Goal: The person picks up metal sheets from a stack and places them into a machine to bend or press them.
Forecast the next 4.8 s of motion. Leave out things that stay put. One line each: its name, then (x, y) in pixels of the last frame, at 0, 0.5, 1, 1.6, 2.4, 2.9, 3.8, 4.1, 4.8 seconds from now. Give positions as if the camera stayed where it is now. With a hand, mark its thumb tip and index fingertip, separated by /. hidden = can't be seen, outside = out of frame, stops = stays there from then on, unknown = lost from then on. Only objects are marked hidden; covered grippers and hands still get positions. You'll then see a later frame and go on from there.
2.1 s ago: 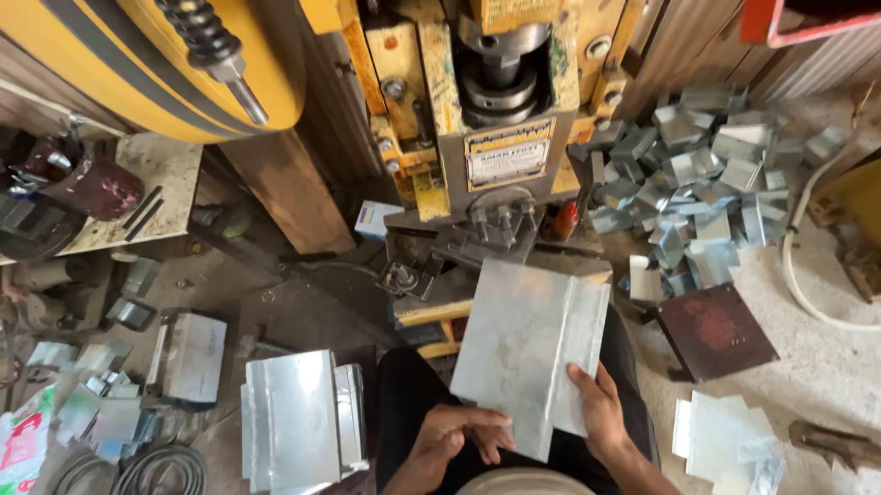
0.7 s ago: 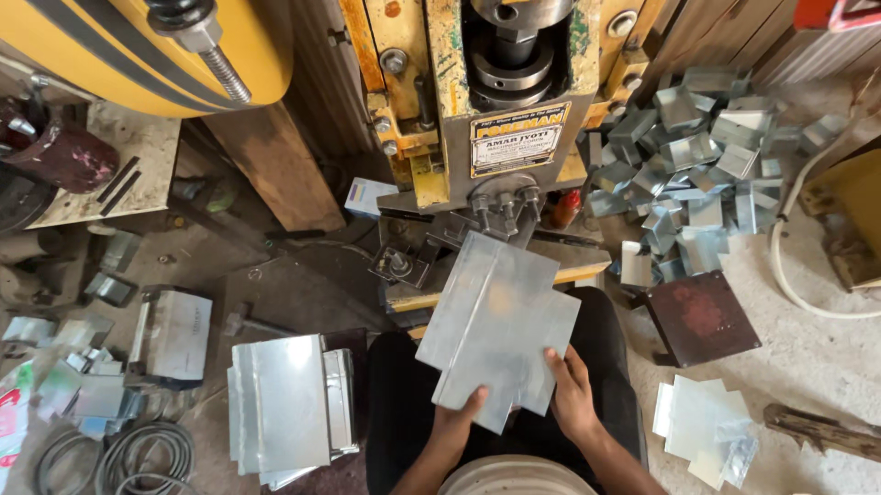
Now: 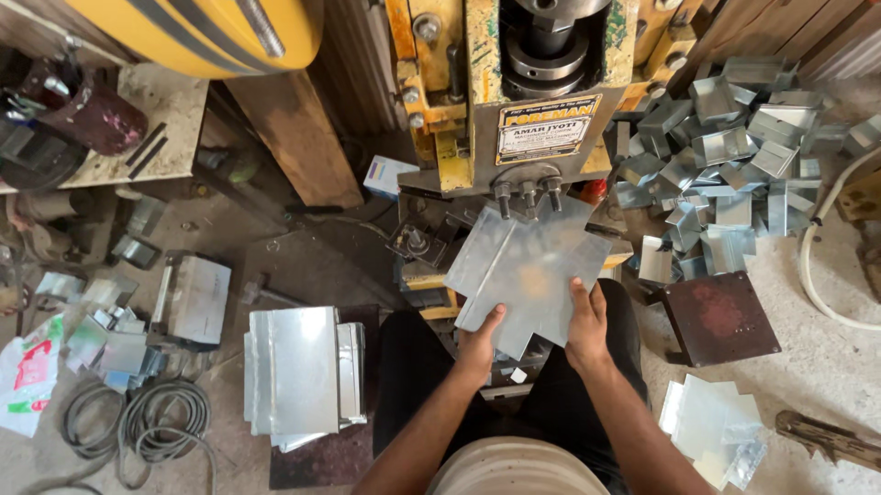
galvanized metal sheet: (529, 275) (659, 297) (865, 390) (721, 415) stops
galvanized metal sheet: (295, 371) (296, 363) (304, 344) (295, 356) (558, 312) (544, 330) (545, 286) (547, 280) (518, 323)
left hand: (500, 309)/(494, 295) (310, 351)/(255, 356) (307, 342)/(255, 349) (278, 342)/(242, 353) (493, 283)/(475, 257) (482, 342)/(481, 315) (529, 379)/(529, 350) (523, 368)/(552, 330) (477, 376)/(483, 365)
right hand: (577, 280)/(567, 268) (717, 331)/(714, 317) outside (704, 441)/(691, 436) (561, 351)/(561, 329) (569, 350)/(563, 331) (580, 291)/(568, 279) (579, 289)/(568, 280) (559, 356)/(553, 338)

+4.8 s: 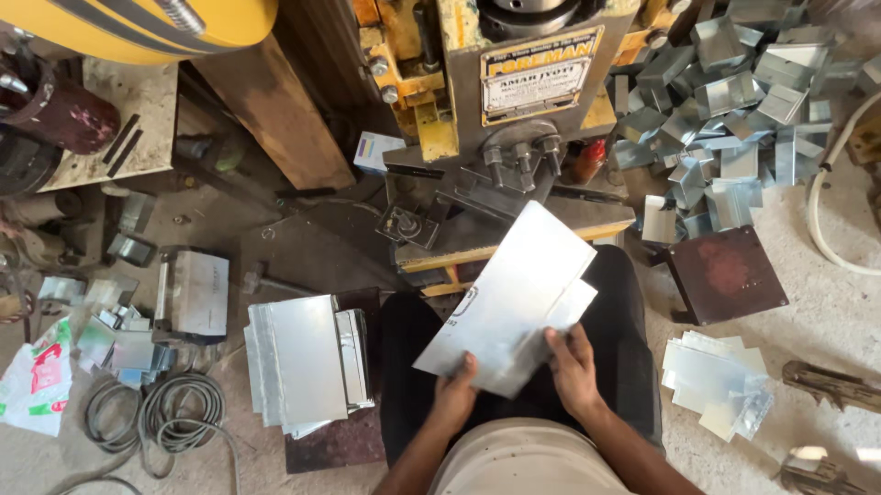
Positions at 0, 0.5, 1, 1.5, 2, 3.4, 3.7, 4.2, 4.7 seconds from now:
galvanized metal sheet: (507, 302) (508, 265) (508, 261) (516, 333) (528, 335) (516, 254) (523, 253) (494, 300) (512, 249)
left hand: (471, 357)/(478, 345) (491, 300)/(479, 282) (494, 286)/(480, 271) (461, 327)/(466, 295) (436, 224)/(503, 241) (509, 351)/(509, 291) (497, 305)/(525, 277) (479, 353)/(487, 342) (501, 289)/(498, 275)
right hand: (552, 332)/(546, 315) (563, 263)/(561, 245) (564, 254)/(563, 235) (678, 275)/(597, 274) (606, 317)/(587, 301) (567, 249)/(567, 232) (588, 244)/(567, 231) (548, 326)/(536, 313) (565, 257)/(559, 244)

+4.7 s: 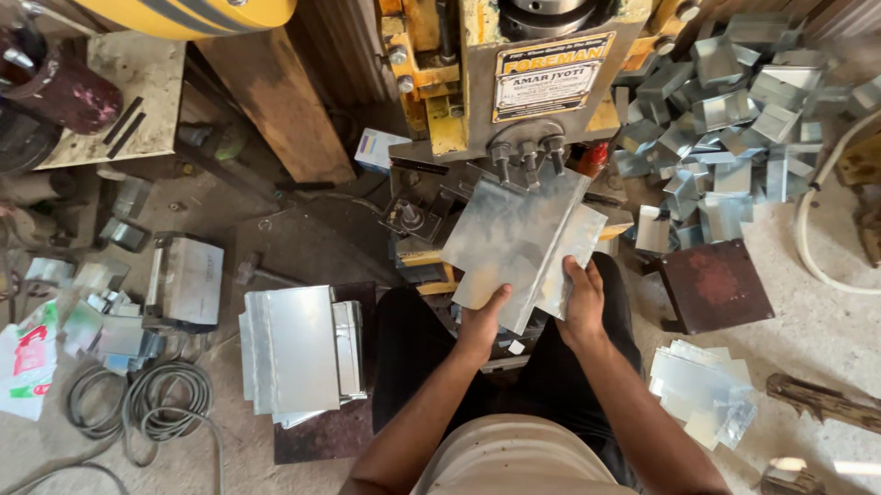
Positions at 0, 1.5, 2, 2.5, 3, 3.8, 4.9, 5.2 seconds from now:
galvanized metal sheet: (523, 247) (678, 381) (719, 389) stops
galvanized metal sheet: (292, 349) (296, 350) (302, 347) (290, 351) (475, 279) (538, 245) (503, 320) (528, 290)
left hand: (506, 289)/(503, 276) (301, 329)/(251, 346) (351, 325)/(316, 317) (296, 346)/(289, 340) (409, 254)/(406, 246) (520, 354)/(526, 300) (483, 370)/(470, 349) (500, 347)/(490, 325)
right hand: (571, 260)/(564, 248) (658, 382)/(646, 387) (662, 299)/(649, 294) (571, 307)/(558, 303) (518, 353)/(536, 296) (560, 272)/(557, 255) (546, 357)/(551, 338) (570, 319)/(566, 300)

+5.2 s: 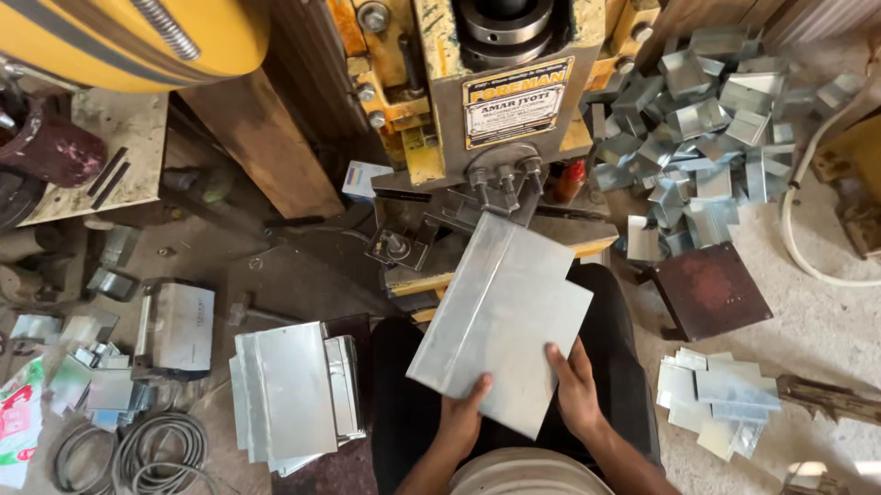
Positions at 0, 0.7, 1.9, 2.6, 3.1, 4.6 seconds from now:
galvanized metal sheet: (498, 323) (489, 293) (519, 341) (499, 284) (501, 308) (598, 292)
left hand: (486, 381)/(475, 359) (485, 322)/(471, 309) (447, 473)/(523, 432) (490, 385)/(502, 325) (487, 375)/(496, 351) (354, 350)/(327, 341)
right hand: (549, 346)/(545, 327) (583, 279)/(564, 270) (552, 361)/(556, 350) (530, 266)/(532, 254) (584, 299)/(546, 289) (648, 308)/(643, 291)

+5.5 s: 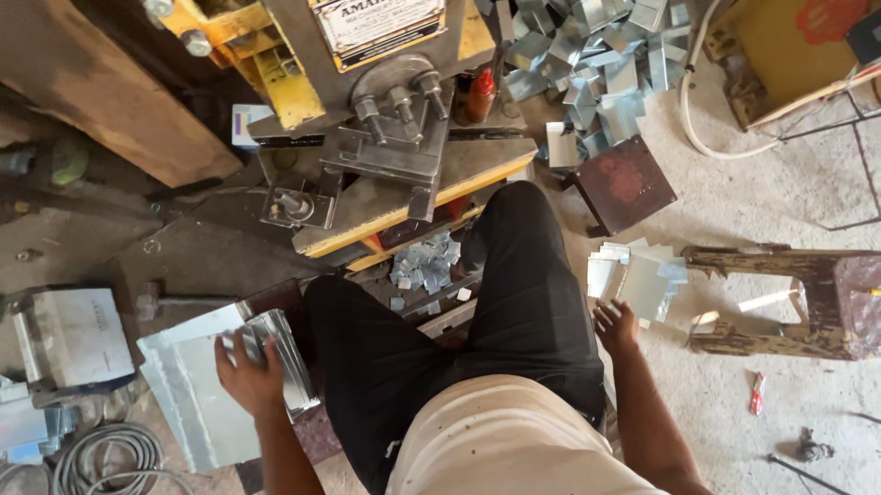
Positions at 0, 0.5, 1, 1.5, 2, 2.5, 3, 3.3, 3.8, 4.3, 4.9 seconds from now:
galvanized metal sheet: (207, 389) (202, 386) (196, 382) (425, 260) (436, 220) (437, 251) (426, 260) (423, 230) (429, 234) (458, 263) (443, 207)
right hand: (625, 288)/(605, 283) (607, 249)/(600, 244) (495, 293)/(491, 291) (458, 316)/(456, 288) (474, 246)/(467, 229) (518, 241)/(473, 236) (480, 272)/(472, 257) (475, 212)/(467, 208) (500, 218)/(506, 183) (494, 285)/(490, 269) (486, 203)/(480, 187)

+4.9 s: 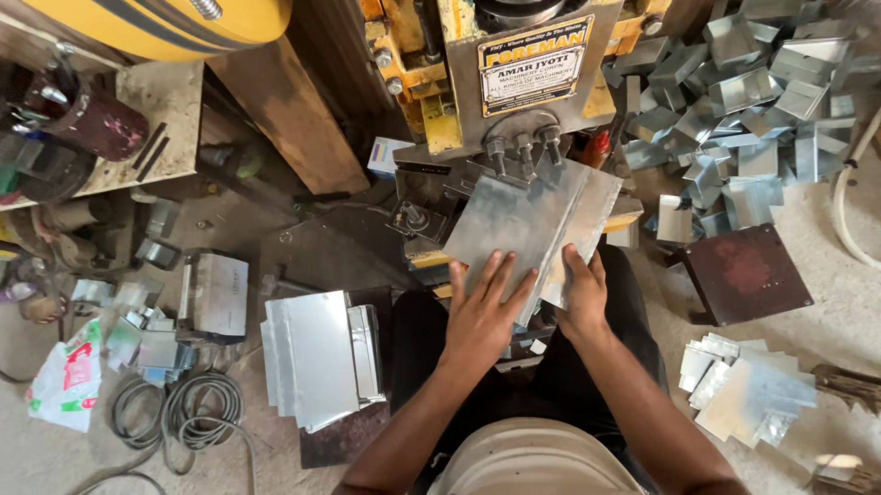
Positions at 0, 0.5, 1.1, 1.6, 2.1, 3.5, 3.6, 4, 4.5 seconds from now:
galvanized metal sheet: (533, 238) (514, 300) (515, 255) (516, 247) (688, 298) (702, 369) stops
galvanized metal sheet: (311, 357) (311, 357) (311, 357) (311, 357) (309, 359) (292, 353) (331, 333) (490, 281) (518, 260)
left hand: (510, 301)/(532, 271) (473, 353)/(479, 336) (500, 290)/(489, 273) (500, 282)/(494, 271) (361, 314)/(322, 302) (272, 388)/(271, 389) (286, 375)/(290, 375) (460, 346)/(463, 336) (434, 334)/(433, 338)
right hand: (572, 250)/(569, 235) (559, 321)/(541, 308) (577, 228)/(569, 217) (586, 218)/(574, 223) (755, 328)/(746, 321) (610, 296)/(602, 296) (557, 330)/(549, 328) (523, 348)/(523, 322) (559, 310)/(555, 289)

